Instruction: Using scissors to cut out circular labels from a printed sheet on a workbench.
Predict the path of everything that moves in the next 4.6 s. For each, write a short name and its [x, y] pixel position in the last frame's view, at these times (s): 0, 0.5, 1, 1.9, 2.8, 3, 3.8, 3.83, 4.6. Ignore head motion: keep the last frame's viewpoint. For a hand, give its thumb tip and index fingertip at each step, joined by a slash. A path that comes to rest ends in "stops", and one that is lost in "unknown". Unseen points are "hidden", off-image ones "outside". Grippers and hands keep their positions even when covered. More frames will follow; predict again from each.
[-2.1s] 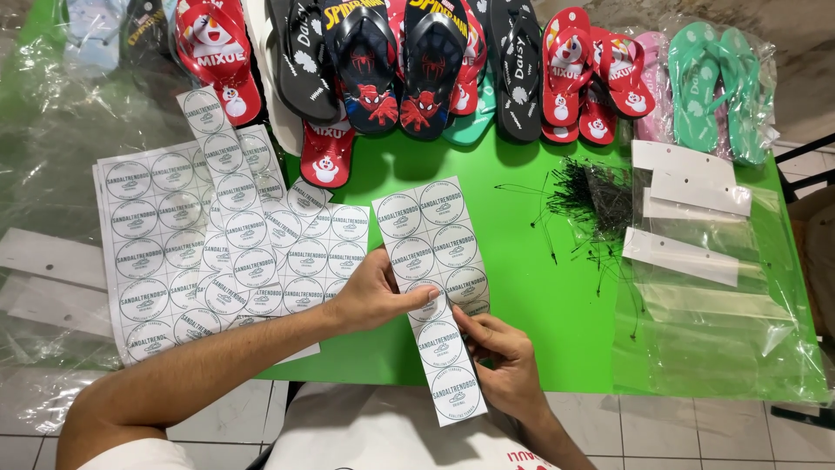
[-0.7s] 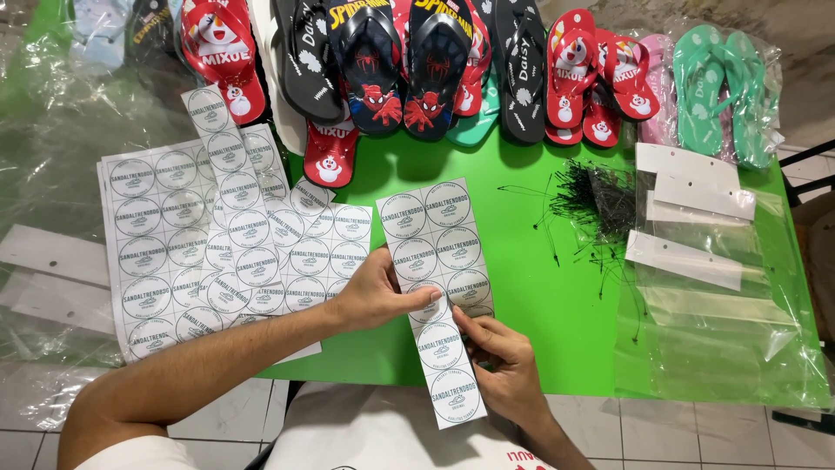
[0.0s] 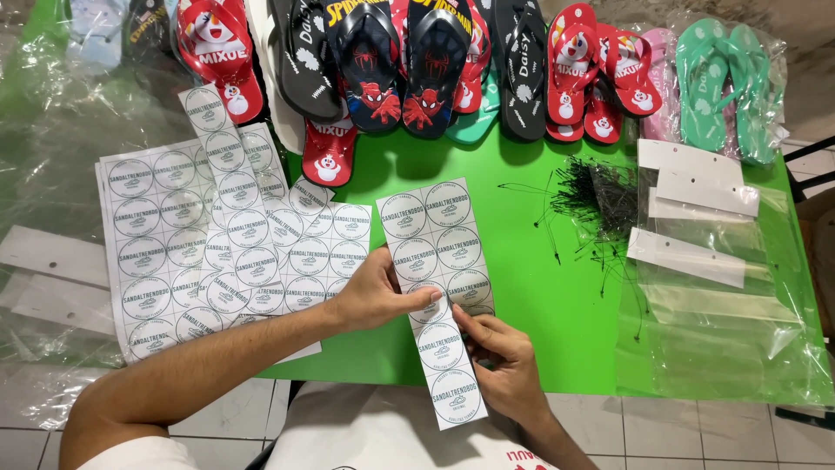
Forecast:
left hand: [439, 294]/[434, 285] [439, 295]/[433, 290] [441, 295]/[425, 297] [437, 292]/[438, 276] [436, 288]/[420, 284] [437, 290]/[435, 275] [439, 292]/[420, 296] stops

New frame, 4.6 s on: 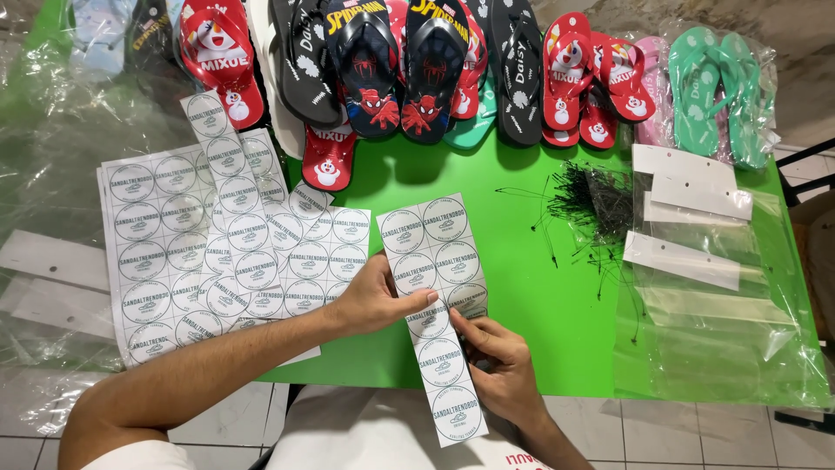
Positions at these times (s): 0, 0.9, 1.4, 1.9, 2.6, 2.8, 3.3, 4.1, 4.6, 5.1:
two-column strip of printed circular labels: [436, 312] [432, 308] [433, 299] [434, 291] [435, 292] [434, 293] [435, 295] [436, 297] [437, 299] [438, 316]
black-handled scissors: [461, 338] [457, 336] [458, 316] [459, 311] [459, 310] [459, 310] [459, 312] [461, 314] [461, 314] [461, 334]
left hand: [435, 295]/[417, 294] [434, 291]/[428, 286] [433, 282]/[430, 282] [432, 275]/[427, 275] [435, 277]/[431, 276] [433, 276]/[430, 271] [433, 275]/[433, 268] [433, 275]/[431, 266] [434, 276]/[432, 270] [437, 293]/[440, 284]
right hand: [448, 356]/[454, 311] [450, 357]/[451, 308] [450, 341]/[450, 293] [447, 335]/[447, 287] [449, 334]/[449, 286] [449, 334]/[450, 286] [451, 335]/[450, 290] [451, 337]/[452, 289] [450, 337]/[453, 289] [448, 352]/[452, 306]

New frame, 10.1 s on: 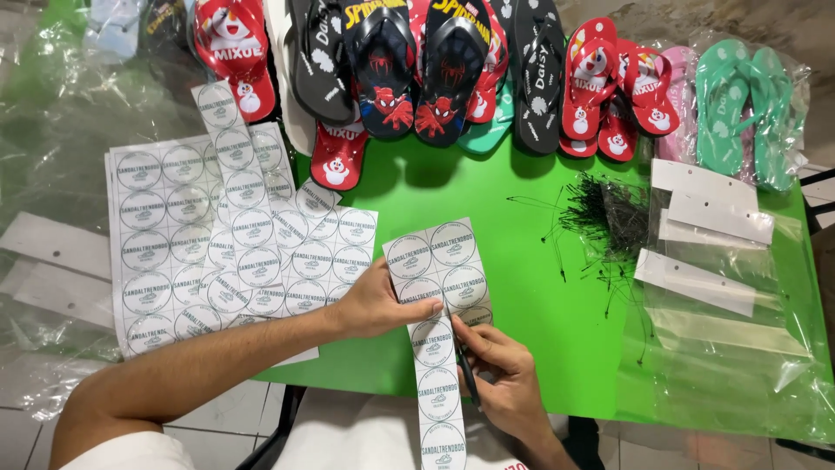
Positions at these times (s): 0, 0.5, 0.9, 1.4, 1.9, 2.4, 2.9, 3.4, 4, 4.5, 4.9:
two-column strip of printed circular labels: [437, 341] [437, 341] [438, 340] [441, 338] [442, 341] [442, 346] [444, 347] [443, 349] [444, 351] [444, 353] [445, 357]
left hand: [441, 306]/[443, 293] [442, 304]/[442, 290] [441, 303]/[434, 296] [443, 302]/[442, 284] [441, 303]/[441, 290] [442, 306]/[446, 290] [440, 299]/[441, 275] [440, 301]/[443, 264] stops

